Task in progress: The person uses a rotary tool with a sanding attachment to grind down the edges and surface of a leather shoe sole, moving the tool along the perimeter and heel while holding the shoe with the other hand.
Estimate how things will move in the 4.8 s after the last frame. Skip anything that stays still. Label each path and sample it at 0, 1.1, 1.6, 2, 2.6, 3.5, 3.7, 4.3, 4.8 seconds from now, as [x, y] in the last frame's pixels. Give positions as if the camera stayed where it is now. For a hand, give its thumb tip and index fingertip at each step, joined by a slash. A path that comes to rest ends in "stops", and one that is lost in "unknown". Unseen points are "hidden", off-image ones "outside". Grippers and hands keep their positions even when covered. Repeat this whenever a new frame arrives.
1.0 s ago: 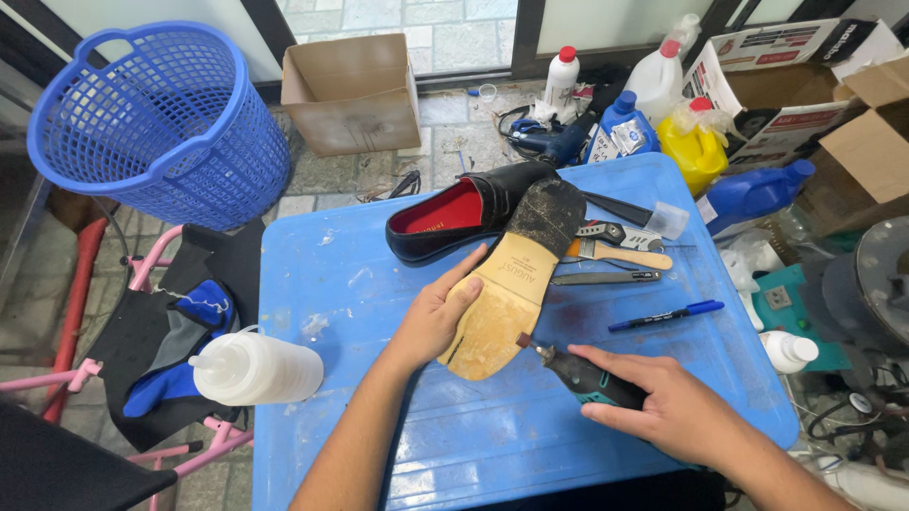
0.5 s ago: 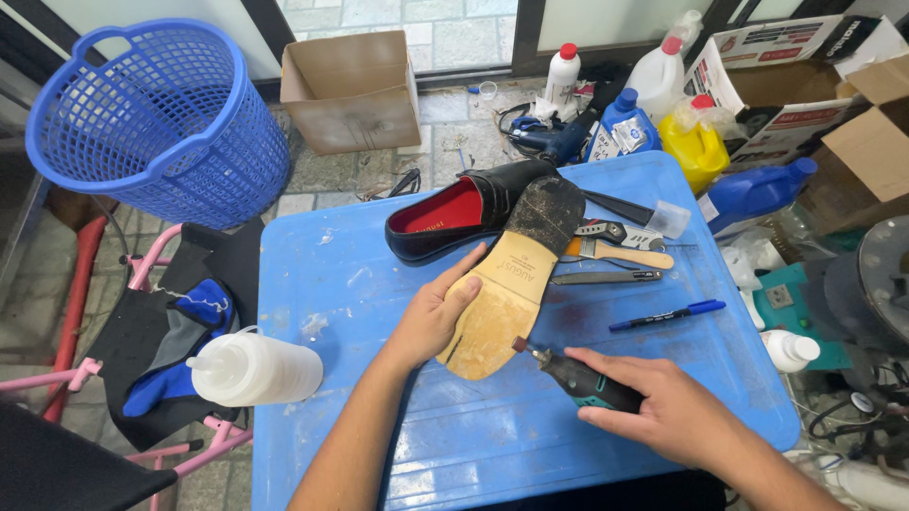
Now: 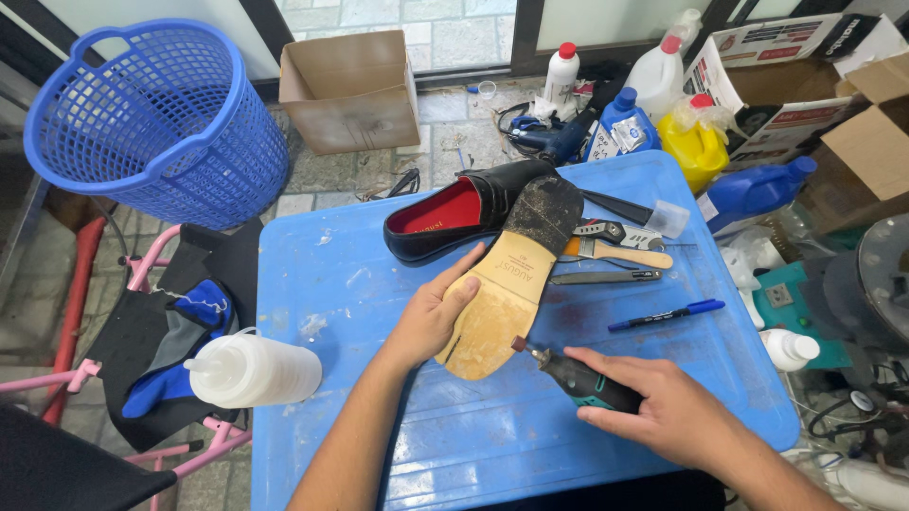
black loafer with tan leather sole: [514, 273] [518, 276] [526, 280] [533, 285] [519, 299] [534, 285] [532, 291] stops
black loafer with red lining: [464, 210] [464, 210] [464, 210] [464, 210] [464, 210] [464, 210] [464, 210] [415, 238] [371, 256]
teal and black rotary tool: [608, 393] [614, 382] [663, 364] [660, 300] [646, 307] [657, 303] [652, 305] [650, 309] [649, 314]
left hand: [475, 282]/[483, 250] [482, 286]/[487, 251] [484, 290]/[479, 257] [473, 325]/[461, 281] [308, 340]/[284, 315] [368, 367]/[348, 320] [457, 280]/[447, 247] [394, 295]/[370, 295] [375, 322]/[336, 312]
right hand: [585, 415]/[565, 342] [581, 404]/[576, 329] [642, 373]/[616, 323] [681, 279]/[631, 238] [672, 288]/[625, 255] [675, 287]/[633, 249] [671, 285]/[628, 251] [664, 292]/[615, 238] [663, 296]/[618, 251]

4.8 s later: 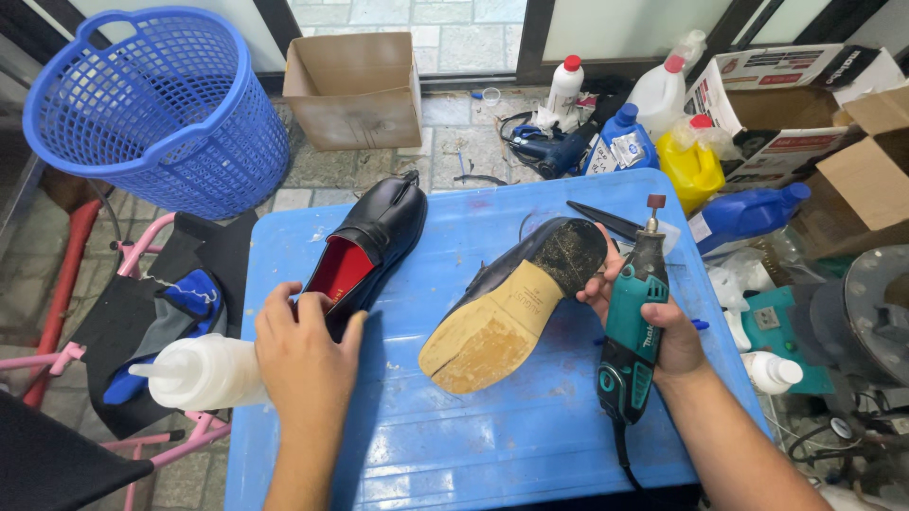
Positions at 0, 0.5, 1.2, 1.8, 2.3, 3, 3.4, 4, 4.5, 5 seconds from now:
black loafer with tan leather sole: [517, 301] [512, 299] [467, 236] [472, 236] stops
black loafer with red lining: [362, 253] [342, 230] stops
teal and black rotary tool: [633, 326] [625, 322] [604, 293] [576, 338] [573, 339] [563, 357] [564, 354] [571, 346] [575, 334] [572, 345]
left hand: [361, 319]/[323, 306] [402, 285]/[365, 260] [448, 259]/[435, 217] [451, 260]/[441, 220] [447, 251]/[440, 220] stops
right hand: [648, 309]/[607, 262] [638, 307]/[597, 241] [567, 299]/[561, 251] [535, 346]/[530, 293] [535, 347]/[527, 288] [527, 365]/[515, 308] [528, 363]/[517, 305] [531, 358]/[526, 299] [537, 344]/[533, 282] [533, 355]/[526, 295]

